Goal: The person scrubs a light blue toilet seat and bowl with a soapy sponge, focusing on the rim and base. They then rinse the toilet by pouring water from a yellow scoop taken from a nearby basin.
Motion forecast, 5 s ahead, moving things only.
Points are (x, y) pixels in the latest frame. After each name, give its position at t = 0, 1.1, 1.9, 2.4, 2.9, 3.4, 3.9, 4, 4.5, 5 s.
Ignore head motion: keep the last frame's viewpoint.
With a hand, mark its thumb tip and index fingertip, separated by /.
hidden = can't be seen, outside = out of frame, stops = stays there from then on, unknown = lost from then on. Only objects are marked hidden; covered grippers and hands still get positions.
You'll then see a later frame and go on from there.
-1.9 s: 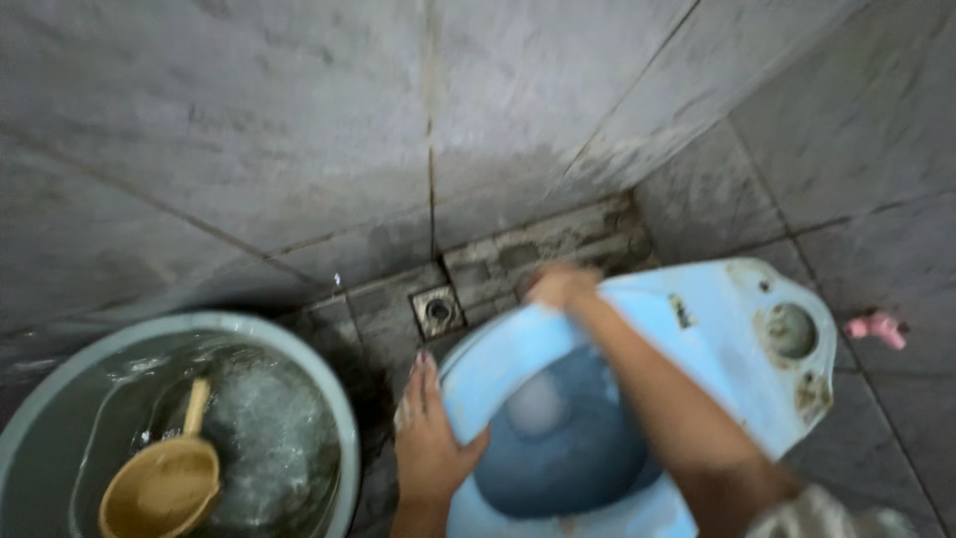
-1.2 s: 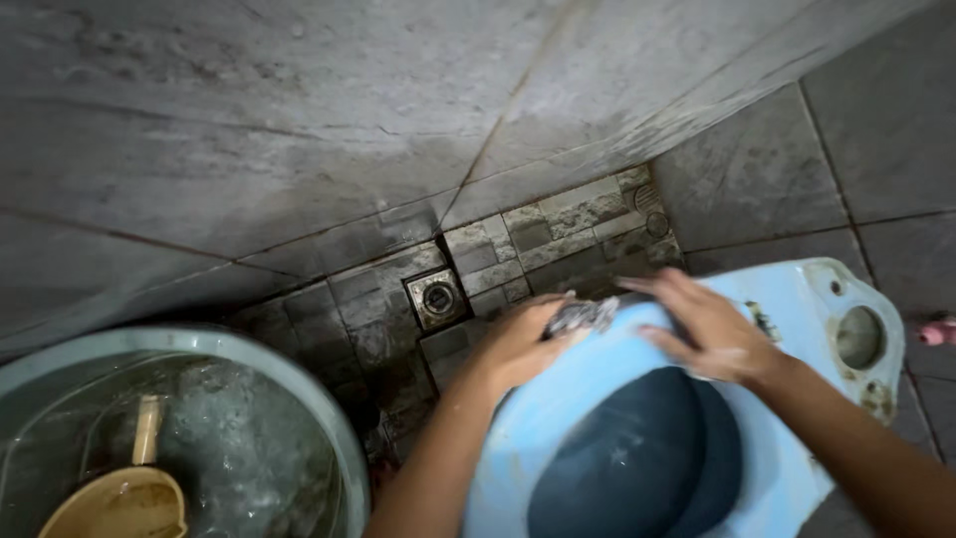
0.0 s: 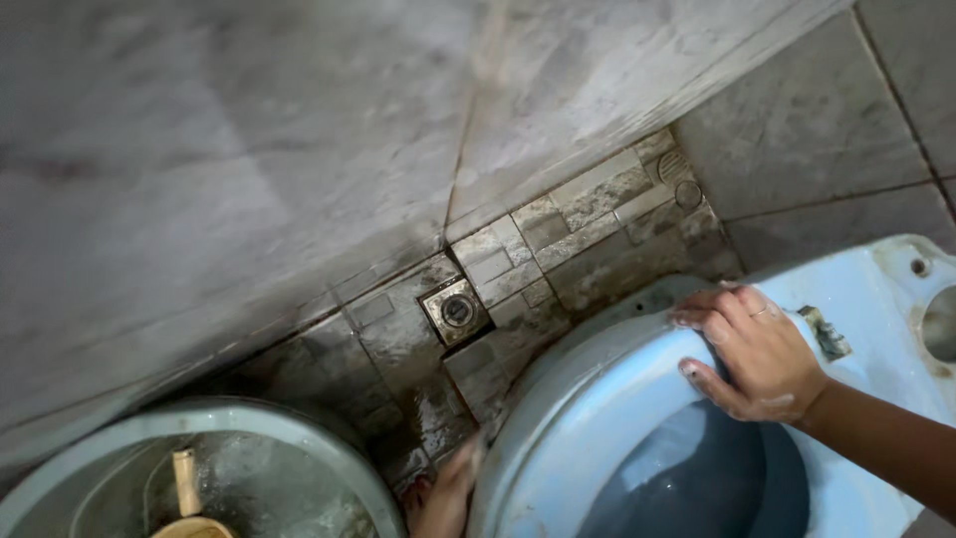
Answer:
small gray soapy sponge: (478, 450) (464, 436) (574, 320) hidden hidden hidden hidden hidden hidden (676, 233)
left hand: (469, 433)/(495, 428) (448, 434)/(470, 412) (565, 332)/(575, 316) (529, 375)/(540, 382) (552, 359)/(555, 357) (616, 315)/(624, 330) (578, 338)/(581, 338) (610, 322)/(614, 316) (479, 357)/(498, 384) (683, 235)/(664, 235)
right hand: (683, 363)/(682, 314) (669, 345)/(689, 306) (678, 349)/(674, 302) (696, 369)/(696, 297) (680, 389)/(679, 313) (674, 384)/(680, 309) (675, 379)/(684, 311) (672, 380)/(682, 313) (671, 374)/(680, 311) (832, 411)/(886, 385)

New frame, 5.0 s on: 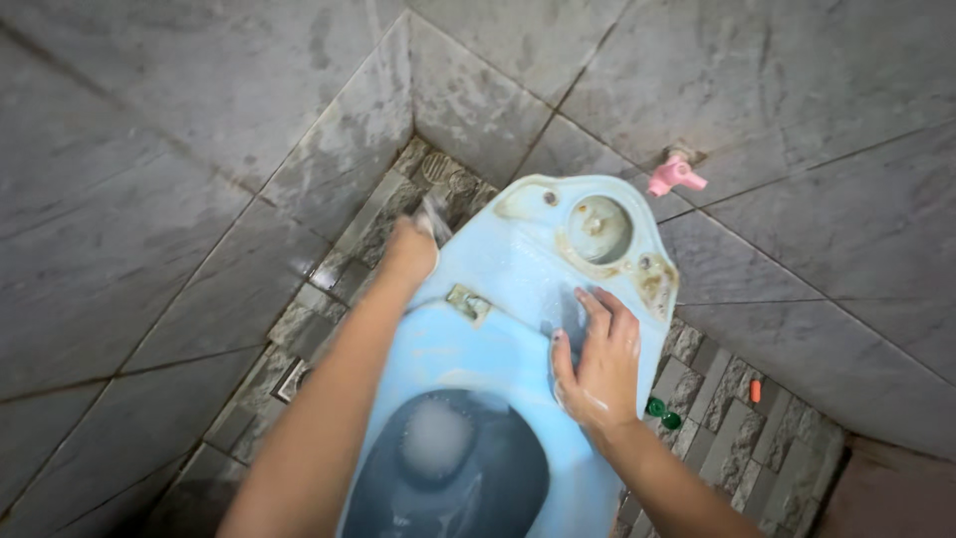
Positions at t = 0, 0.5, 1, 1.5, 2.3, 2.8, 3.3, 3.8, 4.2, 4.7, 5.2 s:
small gray soapy sponge: (432, 221) (442, 245) (409, 279) (618, 174) (559, 284) hidden hidden hidden hidden hidden hidden
left hand: (432, 222)/(429, 225) (446, 256)/(428, 245) (417, 280)/(408, 278) (597, 171)/(602, 157) (483, 306)/(490, 255) (441, 376)/(387, 288) (438, 386)/(382, 286) (446, 381)/(387, 285) stops
right hand: (556, 335)/(581, 290) (567, 343)/(579, 297) (568, 350)/(576, 305) (569, 351)/(583, 307) (530, 319)/(502, 279) (508, 270)/(486, 223) (559, 318)/(529, 282) (589, 349)/(561, 305) (524, 308)/(490, 275) (507, 293)/(473, 260) (506, 273)/(482, 237)

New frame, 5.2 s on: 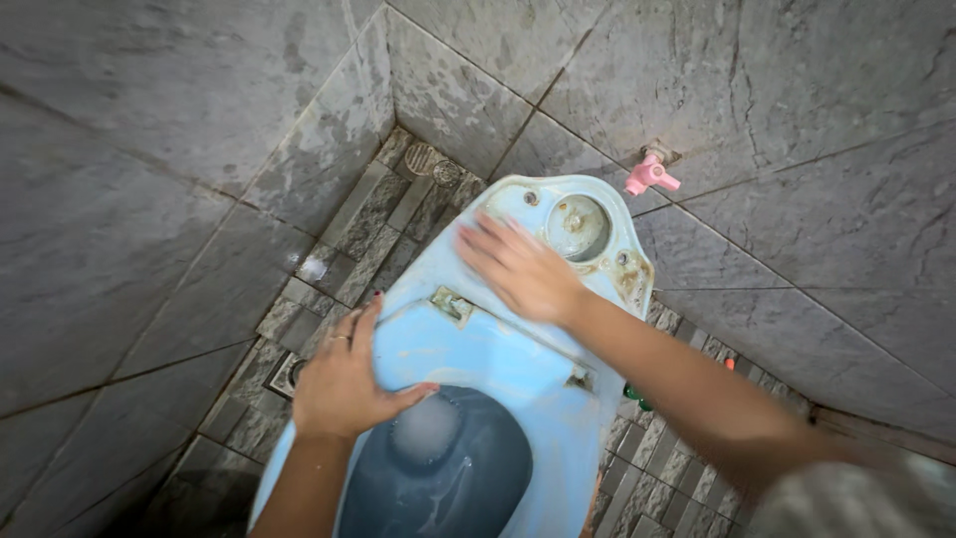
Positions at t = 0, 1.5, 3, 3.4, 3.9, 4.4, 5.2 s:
small gray soapy sponge: hidden hidden hidden (432, 272) (542, 166) (453, 262) hidden
left hand: (434, 390)/(374, 295) (427, 388)/(363, 302) (431, 384)/(369, 294) (443, 307)/(414, 233) (530, 175)/(532, 162) (438, 277)/(457, 282) (448, 310)/(468, 306)
right hand: (489, 277)/(461, 244) (590, 330)/(562, 289) (462, 246)/(434, 212) (419, 295)/(412, 236) (547, 277)/(521, 234) (528, 294)/(479, 266) (534, 278)/(485, 250)

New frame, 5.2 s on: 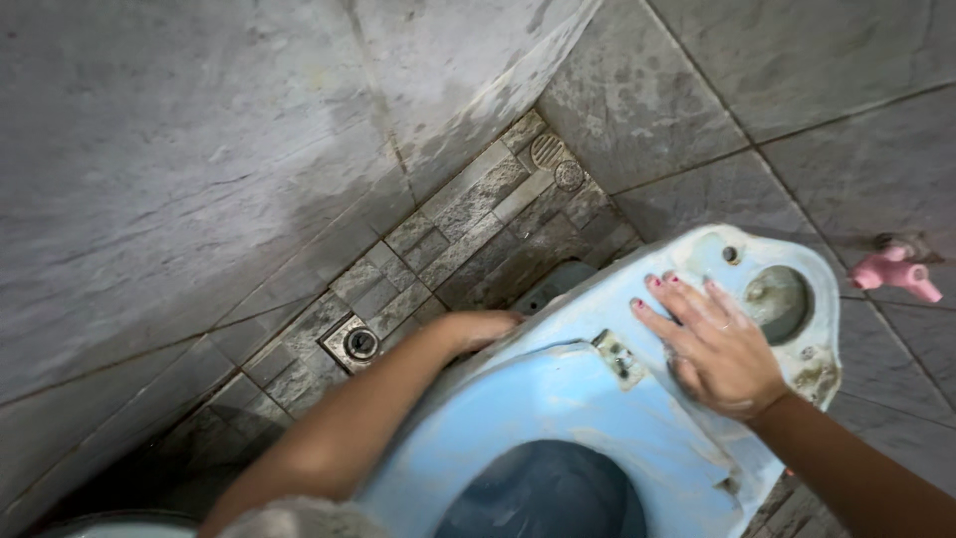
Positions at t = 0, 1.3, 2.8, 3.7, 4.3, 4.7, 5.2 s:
small gray soapy sponge: hidden (459, 341) hidden (344, 507) (343, 443) (485, 314) (552, 278)
left hand: (536, 334)/(550, 333) (440, 361)/(471, 335) (386, 443)/(422, 450) (342, 531)/(362, 480) (336, 444)/(351, 423) (480, 331)/(488, 312) (560, 311)/(585, 287)
right hand: (678, 356)/(638, 306) (691, 328)/(647, 274) (666, 293)/(639, 257) (658, 292)/(632, 248) (634, 307)/(608, 260) (636, 324)/(608, 280) (640, 330)/(613, 280)

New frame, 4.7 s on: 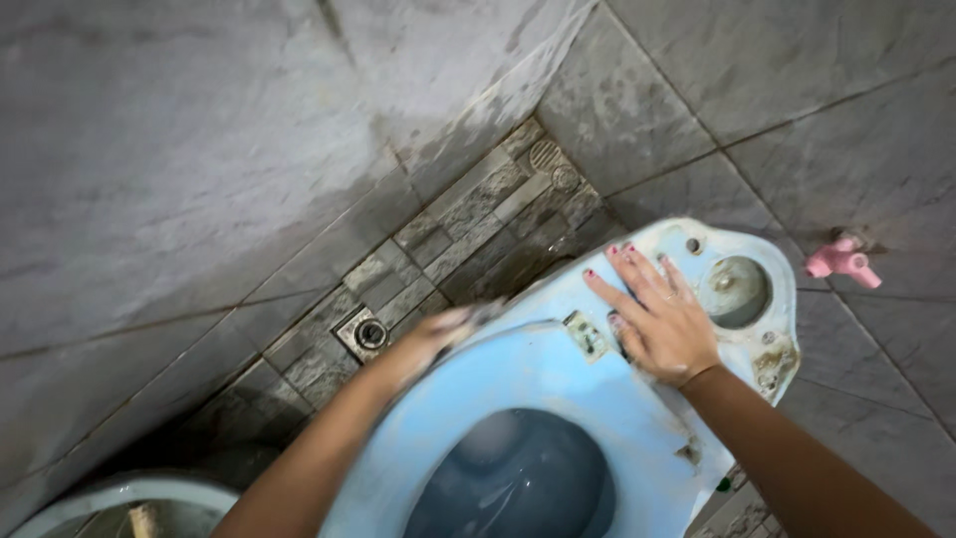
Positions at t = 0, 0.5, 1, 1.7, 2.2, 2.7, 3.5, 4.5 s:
small gray soapy sponge: (481, 314) (542, 278) (521, 289) (427, 398) (498, 341) outside outside hidden
left hand: (475, 328)/(484, 313) (548, 308)/(572, 288) (489, 321)/(559, 310) (446, 430)/(487, 397) (523, 364)/(544, 328) outside outside outside
right hand: (617, 321)/(592, 278) (621, 327)/(596, 279) (634, 312)/(636, 264) (611, 426)/(626, 377) (600, 427)/(621, 374) (599, 420)/(614, 371) outside outside

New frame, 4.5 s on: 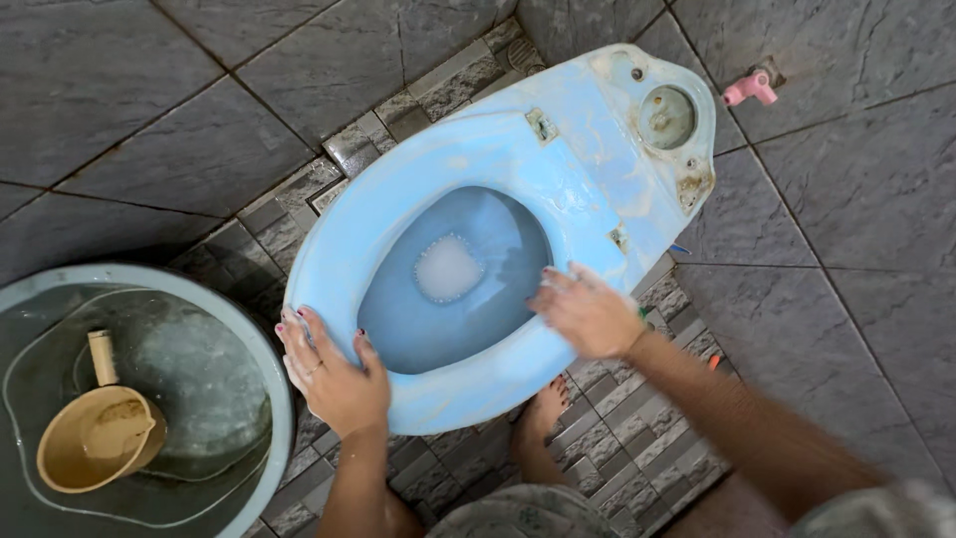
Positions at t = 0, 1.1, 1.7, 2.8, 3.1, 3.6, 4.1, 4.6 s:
left hand: (361, 335)/(303, 307) (365, 327)/(300, 304) (358, 323)/(296, 301) (353, 317)/(299, 291) (355, 315)/(297, 290) (357, 313)/(292, 287) (372, 299)/(320, 255) (378, 289)/(324, 241)
right hand: (545, 351)/(527, 319) (385, 205)/(352, 165) (565, 297)/(564, 256) (390, 192)/(382, 153) (414, 168)/(397, 142) (581, 203)/(596, 165) (639, 217)/(631, 176) (640, 209)/(629, 169)

